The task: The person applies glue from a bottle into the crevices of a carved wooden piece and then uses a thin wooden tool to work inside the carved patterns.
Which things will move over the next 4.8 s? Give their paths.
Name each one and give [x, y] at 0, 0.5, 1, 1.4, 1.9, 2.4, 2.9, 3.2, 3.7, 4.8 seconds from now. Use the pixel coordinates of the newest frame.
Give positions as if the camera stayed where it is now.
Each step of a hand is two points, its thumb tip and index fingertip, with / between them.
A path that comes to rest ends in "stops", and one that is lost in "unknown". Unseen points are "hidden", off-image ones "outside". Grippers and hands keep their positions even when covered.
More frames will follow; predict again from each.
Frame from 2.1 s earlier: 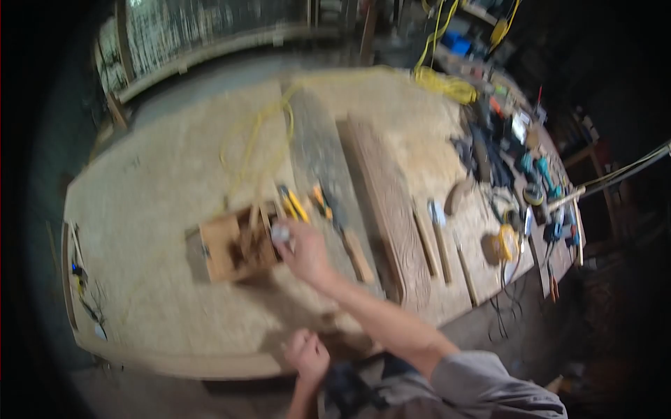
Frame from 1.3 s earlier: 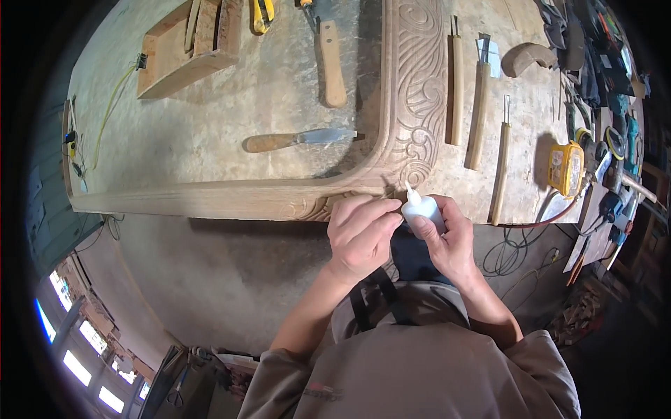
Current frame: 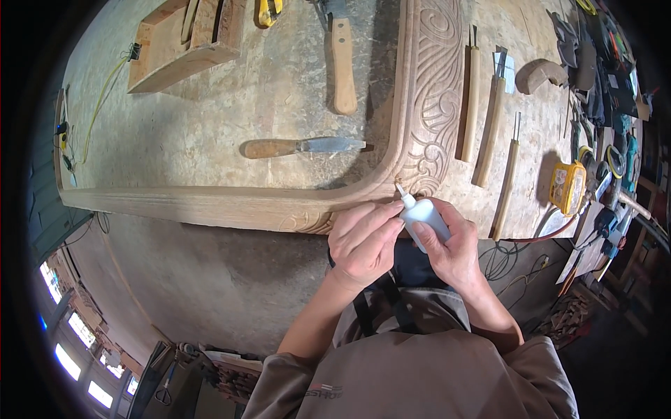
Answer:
small white glue bottle: [424, 220] [464, 220] [472, 220] [475, 221] [473, 221] [475, 221] [473, 220] [474, 222] [386, 250] [211, 15]
left hand: [395, 220]/[395, 219] [383, 217]/[383, 214] [374, 184]/[381, 178] [373, 185]/[381, 179] [373, 187]/[384, 179] [364, 184]/[367, 179] [374, 184]/[375, 180] [358, 198]/[360, 186] [387, 248]/[382, 229] [201, 69]/[194, 67]
right hand: [414, 223]/[421, 200] [455, 222]/[459, 203] [456, 223]/[457, 205] [455, 226]/[457, 207] [454, 226]/[458, 206] [456, 224]/[460, 205] [456, 224]/[458, 205] [453, 226]/[456, 208] [382, 250]/[389, 222] [470, 220]/[477, 216]

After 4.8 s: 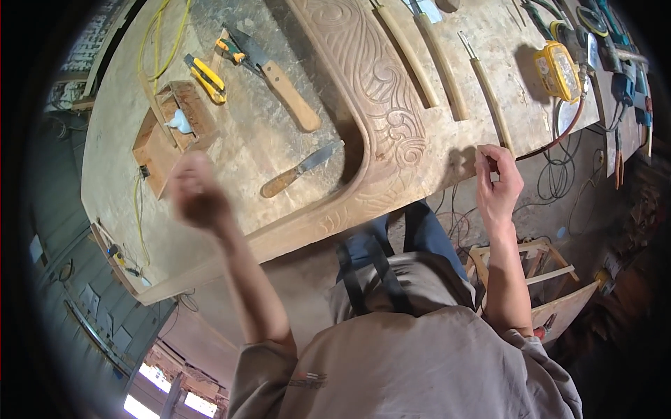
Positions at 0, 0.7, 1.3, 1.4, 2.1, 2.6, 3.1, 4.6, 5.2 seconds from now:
long wooden-handled flat chisel: [440, 59] [440, 59] [440, 59] [440, 59] [440, 59] [440, 59] [450, 60] [463, 167] [455, 77]
slim wooden-handled narrow gouge: [488, 96] [491, 95] [492, 99] [497, 102] [488, 83] stops
left hand: [200, 157]/[194, 159] [370, 162]/[350, 159] [363, 168]/[354, 159] [365, 168]/[357, 156] [338, 182]/[335, 178] [319, 191]/[318, 190] [329, 186]/[321, 181] [392, 167]/[354, 150] [387, 169]/[352, 153]
right hand: [481, 154]/[484, 147] [500, 133]/[505, 116] [502, 133]/[505, 112] [504, 134]/[507, 112] [480, 114]/[482, 103] [427, 66]/[434, 59] [455, 79]/[467, 75] [483, 206]/[488, 198] [480, 113]/[488, 107]

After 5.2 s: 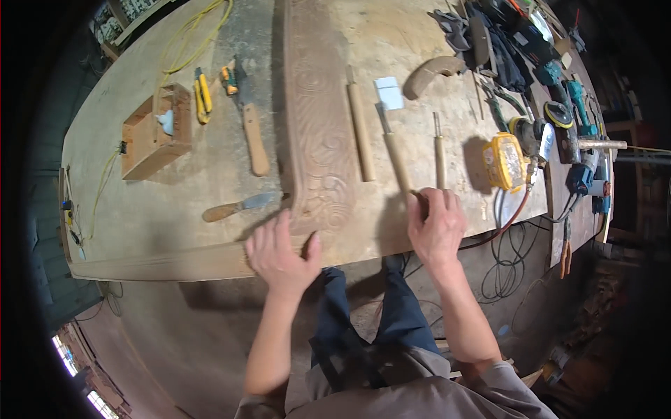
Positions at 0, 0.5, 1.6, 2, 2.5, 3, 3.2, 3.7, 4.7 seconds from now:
wooden-handled carving gouge: [360, 126] [360, 126] [360, 126] [360, 126] [360, 126] [360, 126] [360, 126] [432, 158] [391, 255]
long wooden-handled flat chisel: [396, 159] [397, 185] stops
slim wooden-handled narrow gouge: [439, 162] [456, 173] [388, 264] [399, 301] [441, 188] [416, 212] stops
left hand: [314, 232]/[286, 208] [311, 228]/[285, 206] [338, 231]/[287, 208] [333, 230]/[284, 211] [331, 231]/[283, 213] [334, 231]/[283, 213] [332, 232]/[283, 214] [331, 231]/[287, 212] [344, 230]/[286, 211]
right hand: [415, 198]/[424, 193] [456, 171]/[461, 151] [418, 277]/[404, 264] [424, 265]/[426, 246] [455, 181]/[444, 165] [458, 168]/[439, 150] [396, 120]/[371, 108] [395, 115]/[386, 112] [390, 250]/[366, 245]

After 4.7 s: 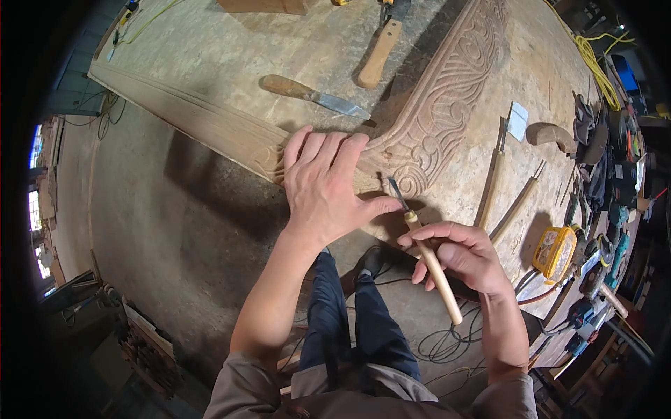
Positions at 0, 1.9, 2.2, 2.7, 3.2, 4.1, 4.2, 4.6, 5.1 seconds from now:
wooden-handled carving gouge: [431, 260] [501, 188] [505, 185] [500, 179] [502, 191] [496, 179] stops
left hand: [401, 202]/[363, 137] [420, 181]/[365, 134] [417, 179]/[369, 137] [416, 179]/[373, 141] [430, 183]/[370, 139] unknown
right hand: [433, 254]/[415, 233] [471, 200]/[444, 170] [470, 203]/[444, 173] [464, 203]/[441, 169] [470, 210]/[441, 176] [475, 200]/[441, 172] stops

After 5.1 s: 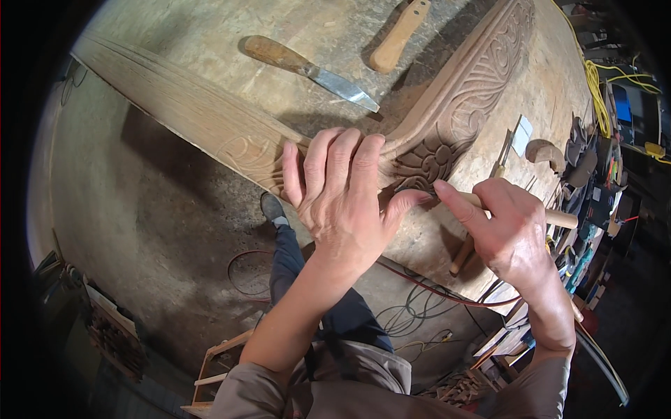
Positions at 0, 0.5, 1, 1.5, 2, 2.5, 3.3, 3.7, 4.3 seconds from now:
wooden-handled carving gouge: [505, 208] [522, 209] [493, 228] [497, 209] [500, 207] [502, 206] [513, 200] [524, 235] [434, 336]
left hand: [430, 188]/[373, 137] [398, 178]/[381, 134] [416, 194]/[376, 130] [421, 191]/[373, 131] [423, 192]/[371, 132] [424, 191]/[373, 131] [414, 189]/[380, 136] [387, 174]/[382, 133] [357, 141]/[352, 123]
right hand: [471, 219]/[444, 184] [500, 200]/[497, 168] [458, 223]/[442, 191] [464, 216]/[443, 184] [459, 211]/[441, 183] [460, 210]/[442, 183] [476, 211]/[449, 181] [511, 225]/[526, 191] [436, 300]/[458, 282]

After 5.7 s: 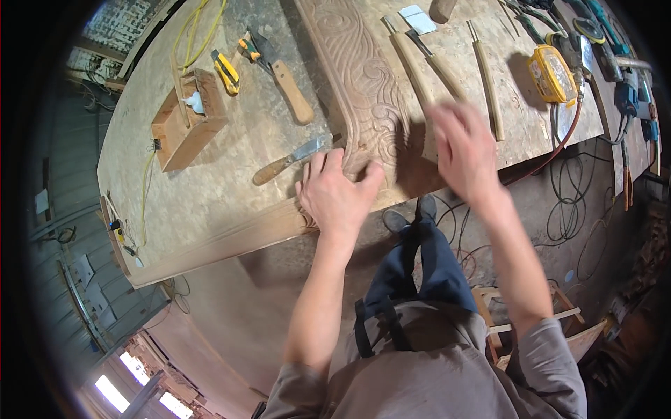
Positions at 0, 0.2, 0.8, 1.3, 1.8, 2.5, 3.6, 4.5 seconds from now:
left hand: [367, 162]/[339, 152] [358, 163]/[335, 155] [341, 155]/[340, 150] [190, 128]/[188, 126] [178, 134]/[176, 135] [331, 160]/[333, 159] [356, 160]/[366, 153] [356, 158]/[367, 152]
right hand: [443, 127]/[426, 108] [438, 228]/[434, 220] [455, 325]/[473, 310] [423, 250]/[414, 244] [404, 255]/[401, 242] [427, 256]/[425, 245] stops

